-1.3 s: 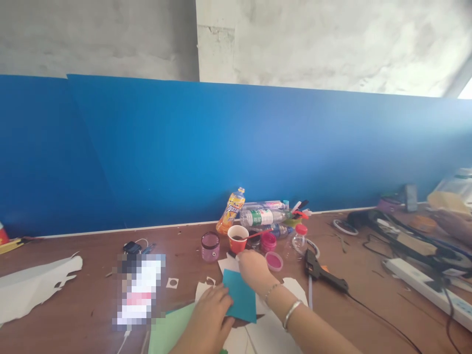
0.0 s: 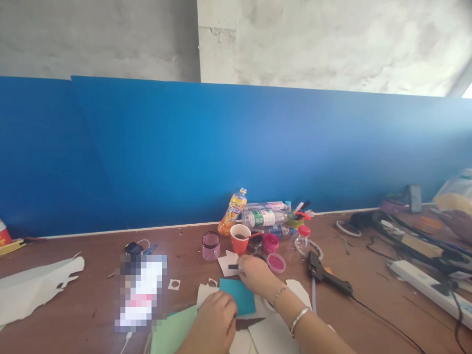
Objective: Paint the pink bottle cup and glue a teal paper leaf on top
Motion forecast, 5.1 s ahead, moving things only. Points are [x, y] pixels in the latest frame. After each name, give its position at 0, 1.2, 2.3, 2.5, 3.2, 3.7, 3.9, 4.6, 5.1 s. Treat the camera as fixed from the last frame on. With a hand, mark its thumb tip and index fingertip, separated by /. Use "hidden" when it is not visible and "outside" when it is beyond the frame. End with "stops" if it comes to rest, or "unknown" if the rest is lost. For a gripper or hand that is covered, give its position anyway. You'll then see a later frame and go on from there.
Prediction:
white marker pen: hidden hidden [259, 275] [261, 279] [263, 279] [261, 285] [260, 287] [254, 292] [262, 285]
left hand: [227, 319]/[235, 322] [235, 318]/[236, 325] [236, 317]/[240, 318] [237, 312]/[242, 314] [228, 336]/[246, 320] [229, 325]/[239, 301] [229, 324]/[237, 305] [223, 315]/[230, 315] [223, 319]/[232, 291]
right hand: [243, 272]/[239, 270] [231, 267]/[231, 266] [255, 270]/[251, 270] [255, 274]/[251, 264] [248, 271]/[247, 285] [242, 285]/[244, 285] [244, 290]/[244, 290] [238, 295]/[244, 295] [244, 274]/[246, 281]

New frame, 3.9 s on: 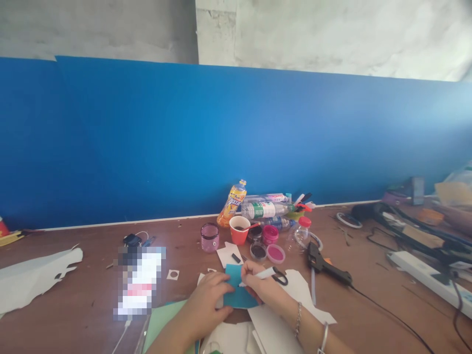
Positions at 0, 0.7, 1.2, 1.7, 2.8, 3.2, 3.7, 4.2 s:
white marker pen: [259, 276] [253, 281] [261, 275] [260, 272] [251, 280] stops
left hand: [228, 312]/[236, 294] [222, 303]/[229, 303] [222, 307]/[231, 280] [222, 307]/[232, 286] [221, 304]/[228, 292] [221, 304]/[228, 292] [220, 303]/[228, 284] [220, 303]/[228, 285]
right hand: [243, 280]/[243, 279] [237, 284]/[243, 284] [243, 264]/[246, 270] [242, 263]/[246, 271] [238, 283]/[246, 283] stops

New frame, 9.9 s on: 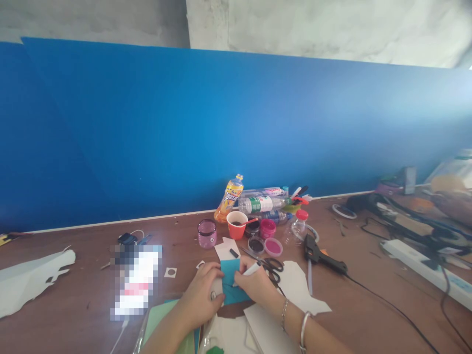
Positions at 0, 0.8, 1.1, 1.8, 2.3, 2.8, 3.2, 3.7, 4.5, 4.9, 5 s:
right hand: [239, 277]/[243, 276] [241, 279]/[245, 276] [242, 280]/[245, 277] [241, 277]/[244, 276] [240, 272]/[244, 273] [239, 265]/[245, 270] [239, 261]/[246, 267] [240, 261]/[247, 267] [243, 265]/[249, 269] [245, 269]/[249, 270] [245, 269]/[249, 270]

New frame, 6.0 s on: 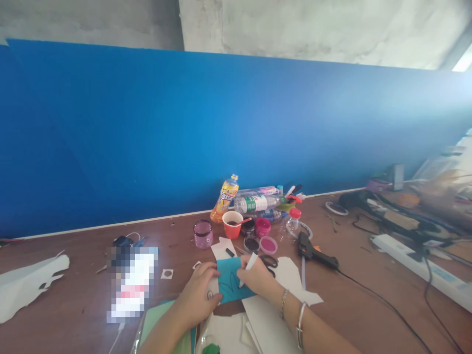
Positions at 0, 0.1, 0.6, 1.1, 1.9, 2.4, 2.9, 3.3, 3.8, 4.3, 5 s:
white marker pen: [249, 265] [249, 266] [259, 257] [255, 254] [260, 274] [261, 280] [261, 279] stops
left hand: [215, 296]/[221, 279] [215, 296]/[221, 279] [214, 297]/[221, 279] [218, 298]/[223, 288] [221, 295]/[229, 294] [222, 299]/[234, 292] [218, 298]/[235, 295] [218, 299]/[237, 296] [218, 299]/[234, 288] [218, 300]/[232, 292] [219, 300]/[233, 292]
right hand: [243, 273]/[245, 273] [243, 274]/[245, 273] [245, 252]/[253, 260] [239, 248]/[245, 256] [245, 271]/[253, 274] [245, 276]/[254, 282] [246, 277]/[254, 282] [247, 277]/[254, 281] [247, 279]/[252, 282] [246, 276]/[253, 281] [247, 270]/[253, 277]

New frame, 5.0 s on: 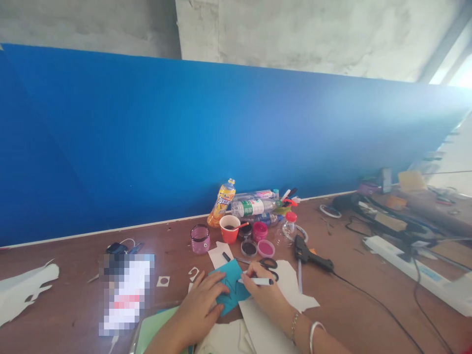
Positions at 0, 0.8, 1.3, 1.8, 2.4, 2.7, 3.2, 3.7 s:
white marker pen: [257, 281] [259, 283] [260, 284] [261, 285] [261, 287] [261, 288] [263, 284] [266, 275]
right hand: [245, 275]/[251, 282] [246, 275]/[253, 281] [248, 277]/[253, 283] [250, 281]/[254, 286] [249, 285]/[254, 290] [250, 287]/[254, 290] [250, 288]/[255, 291] [250, 270]/[245, 277]

